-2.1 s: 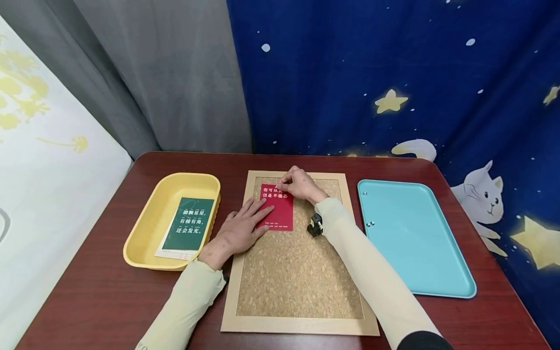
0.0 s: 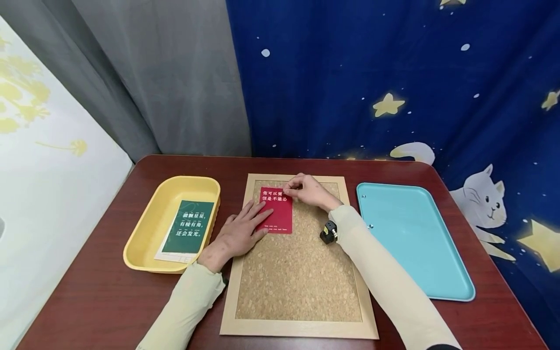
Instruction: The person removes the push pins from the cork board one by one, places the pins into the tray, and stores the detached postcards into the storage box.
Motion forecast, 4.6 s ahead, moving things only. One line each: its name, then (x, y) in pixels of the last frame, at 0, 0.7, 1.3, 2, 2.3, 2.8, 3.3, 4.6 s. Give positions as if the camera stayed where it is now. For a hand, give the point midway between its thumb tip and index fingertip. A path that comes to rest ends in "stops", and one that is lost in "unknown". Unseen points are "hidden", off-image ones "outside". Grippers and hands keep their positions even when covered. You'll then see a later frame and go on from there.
small metal push pin: (283, 192) (291, 199) (295, 200) (309, 200) (313, 200) (319, 200) (335, 197) (364, 203)
right hand: (279, 191) (287, 197) (291, 200) (304, 199) (309, 199) (317, 199) (331, 198) (361, 203)

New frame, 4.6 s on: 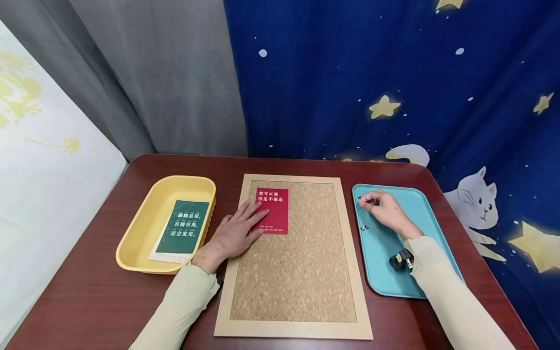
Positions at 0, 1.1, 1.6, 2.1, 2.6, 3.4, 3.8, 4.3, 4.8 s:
right hand: (356, 204) (360, 208) (360, 209) (360, 202) (345, 198) (321, 205) (316, 208) unknown

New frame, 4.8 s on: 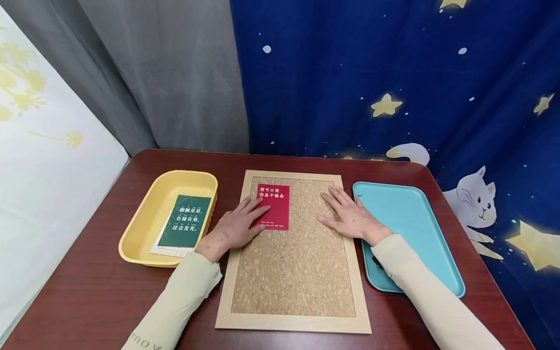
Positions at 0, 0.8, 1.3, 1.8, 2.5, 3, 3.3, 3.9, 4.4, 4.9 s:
left hand: (261, 218) (262, 210) (257, 201) (255, 197) (256, 190) (258, 190) (258, 191) (259, 192) (261, 190) (264, 185)

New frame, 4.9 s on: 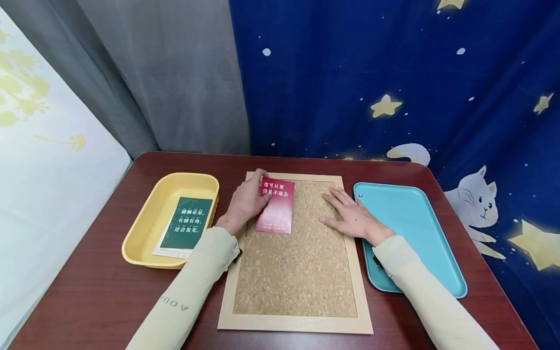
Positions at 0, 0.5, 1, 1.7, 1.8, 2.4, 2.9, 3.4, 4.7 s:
red postcard with white text: (277, 205) (278, 201) (277, 201) (274, 196) (274, 195) (263, 191) (252, 194) (236, 192) (191, 194)
left hand: (264, 187) (270, 180) (269, 180) (266, 182) (265, 183) (257, 179) (246, 180) (228, 177) (179, 177)

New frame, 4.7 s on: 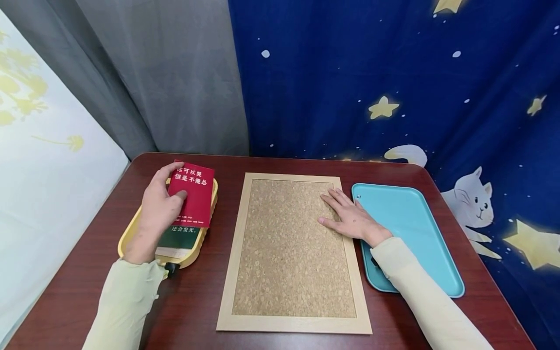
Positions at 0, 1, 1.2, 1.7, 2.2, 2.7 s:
red postcard with white text: (190, 194) (178, 209) (179, 214) (181, 220) stops
left hand: (179, 178) (167, 194) (167, 198) (168, 205) (170, 209) (170, 215)

